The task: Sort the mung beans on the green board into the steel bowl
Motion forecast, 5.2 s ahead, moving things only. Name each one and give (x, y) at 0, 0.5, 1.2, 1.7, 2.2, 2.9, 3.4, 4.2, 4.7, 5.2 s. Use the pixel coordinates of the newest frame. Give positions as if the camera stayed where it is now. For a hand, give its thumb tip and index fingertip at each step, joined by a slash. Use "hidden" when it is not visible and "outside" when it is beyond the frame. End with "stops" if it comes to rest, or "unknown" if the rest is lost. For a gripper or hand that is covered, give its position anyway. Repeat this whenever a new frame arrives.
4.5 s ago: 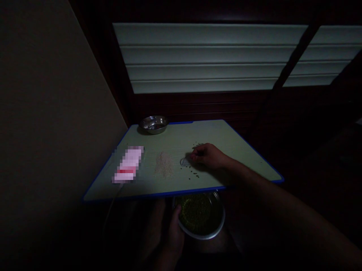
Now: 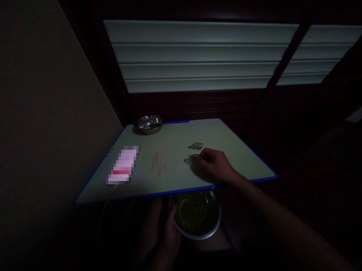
small clear plastic spoon: (193, 159) (198, 158) (192, 157) (198, 157) (199, 157) (201, 148) (203, 152) stops
small batch of loose mung beans: (188, 161) (193, 160) (188, 160) (193, 160) (193, 161) (195, 157) stops
left hand: (174, 204)/(172, 195) (174, 205)/(167, 191) stops
right hand: (201, 160)/(201, 162) (206, 159)/(205, 161) (200, 157)/(199, 160) (206, 157)/(205, 160) (207, 157)/(206, 159) (211, 151)/(209, 154) (210, 151)/(209, 154) stops

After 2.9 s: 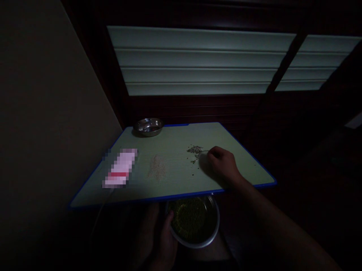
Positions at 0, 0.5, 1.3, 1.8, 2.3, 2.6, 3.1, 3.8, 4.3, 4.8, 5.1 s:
small clear plastic spoon: (200, 152) (202, 156) (202, 159) (202, 159) (202, 159) (201, 161) (200, 159) (197, 162) (193, 170) (200, 159) (202, 158)
left hand: (172, 209)/(168, 197) (172, 209)/(169, 199) (171, 209)/(171, 200) (171, 209)/(167, 197) (173, 209)/(171, 198) (171, 209)/(165, 196) (171, 209)/(166, 196) (172, 209)/(167, 197) (172, 209)/(162, 194) (172, 209)/(168, 197) (172, 209)/(163, 195)
right hand: (210, 155)/(208, 158) (209, 155)/(207, 159) (209, 159)/(208, 162) (209, 157)/(208, 161) (209, 158)/(207, 161) (208, 160)/(207, 163) (207, 158)/(206, 162) (204, 161)/(204, 165) (199, 167)/(202, 171) (207, 158)/(206, 162) (208, 157)/(207, 161)

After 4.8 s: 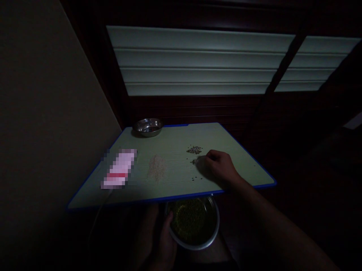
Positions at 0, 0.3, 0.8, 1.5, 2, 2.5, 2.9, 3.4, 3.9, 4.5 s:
small batch of loose mung beans: (193, 162) (193, 162) (191, 164) (192, 160) (193, 161) (193, 162) (193, 162) (191, 163) (192, 167) (193, 171)
right hand: (206, 159)/(206, 163) (207, 158)/(206, 161) (200, 162)/(200, 167) (206, 156)/(205, 160) (205, 158)/(204, 161) (206, 158)/(205, 161) (206, 158)/(205, 162) (201, 160)/(201, 162) stops

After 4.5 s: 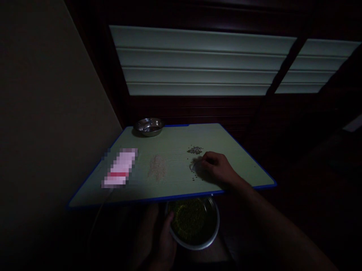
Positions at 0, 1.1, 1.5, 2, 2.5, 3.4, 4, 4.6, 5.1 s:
small clear plastic spoon: (196, 163) (195, 173) (190, 184) (187, 176) (193, 154) (199, 161) stops
small batch of loose mung beans: (193, 171) (196, 182) (191, 192) hidden hidden hidden hidden hidden hidden
right hand: (203, 163)/(203, 166) (202, 174)/(203, 176) (198, 183)/(200, 187) (199, 174)/(201, 177) (202, 158)/(199, 158) (207, 163)/(206, 165) (207, 162)/(206, 164) (205, 163)/(204, 165) (206, 165)/(206, 167)

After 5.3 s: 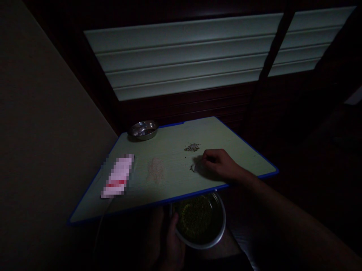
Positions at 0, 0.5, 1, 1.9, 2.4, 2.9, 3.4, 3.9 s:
small clear plastic spoon: (197, 160) (196, 161) (197, 161) (188, 173) (191, 173) (195, 166) (198, 165) (199, 161)
left hand: (175, 213)/(176, 203) (175, 213)/(174, 202) (176, 213)/(174, 203) (173, 213)/(168, 201) (171, 212)/(165, 201) (174, 211)/(165, 199) (172, 209)/(169, 198) (174, 211)/(165, 199)
right hand: (205, 163)/(205, 166) (203, 164)/(205, 167) (203, 162)/(204, 165) (195, 171)/(197, 175) (199, 171)/(204, 175) (200, 165)/(202, 170) (204, 164)/(207, 169) (207, 161)/(209, 165)

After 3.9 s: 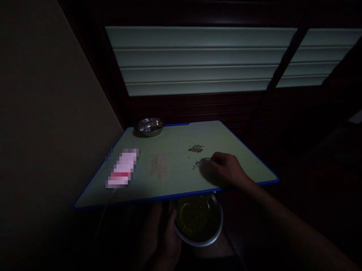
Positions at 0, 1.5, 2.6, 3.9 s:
small clear plastic spoon: (203, 162) (202, 164) (198, 170) (196, 164)
right hand: (210, 162)/(211, 167) (209, 164)/(211, 168) (205, 172)/(210, 176) (203, 164)/(206, 168)

